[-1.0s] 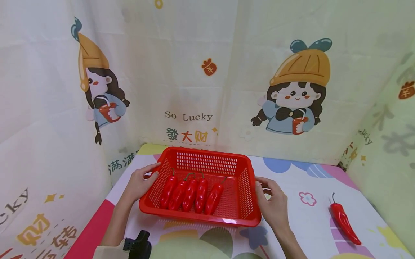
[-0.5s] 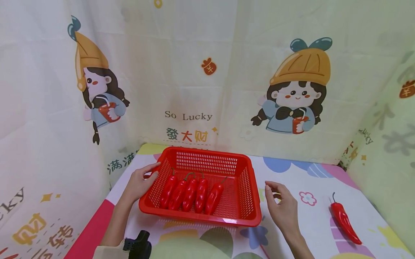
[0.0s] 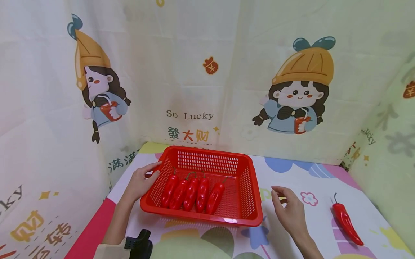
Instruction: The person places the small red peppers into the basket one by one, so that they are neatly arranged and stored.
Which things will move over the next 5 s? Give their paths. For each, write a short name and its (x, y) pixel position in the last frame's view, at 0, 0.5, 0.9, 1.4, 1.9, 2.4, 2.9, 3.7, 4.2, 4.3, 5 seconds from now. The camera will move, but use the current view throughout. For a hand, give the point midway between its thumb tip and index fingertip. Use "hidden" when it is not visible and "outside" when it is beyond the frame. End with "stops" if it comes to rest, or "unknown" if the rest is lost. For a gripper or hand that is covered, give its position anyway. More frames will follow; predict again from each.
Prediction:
small red pepper: (346, 223) (346, 223) (346, 223) (346, 223) (346, 223) (346, 223) (347, 222) (346, 222) (347, 221) (347, 220) (340, 208)
right hand: (275, 193) (282, 196) (296, 197) (312, 198) (329, 200) (343, 207) (347, 214) (348, 223) (348, 222) (349, 221) (343, 208)

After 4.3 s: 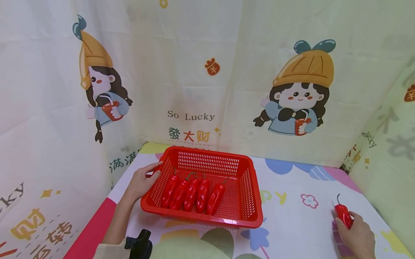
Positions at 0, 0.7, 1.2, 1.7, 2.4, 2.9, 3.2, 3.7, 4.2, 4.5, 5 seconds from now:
small red pepper: (348, 222) (341, 210) (330, 202) (317, 198) (302, 194) (293, 191) (286, 190) (273, 186) (257, 187) (253, 187) (236, 202)
right hand: (349, 224) (343, 210) (332, 200) (320, 195) (303, 192) (293, 189) (285, 187) (271, 184) (256, 186) (251, 187) (244, 190)

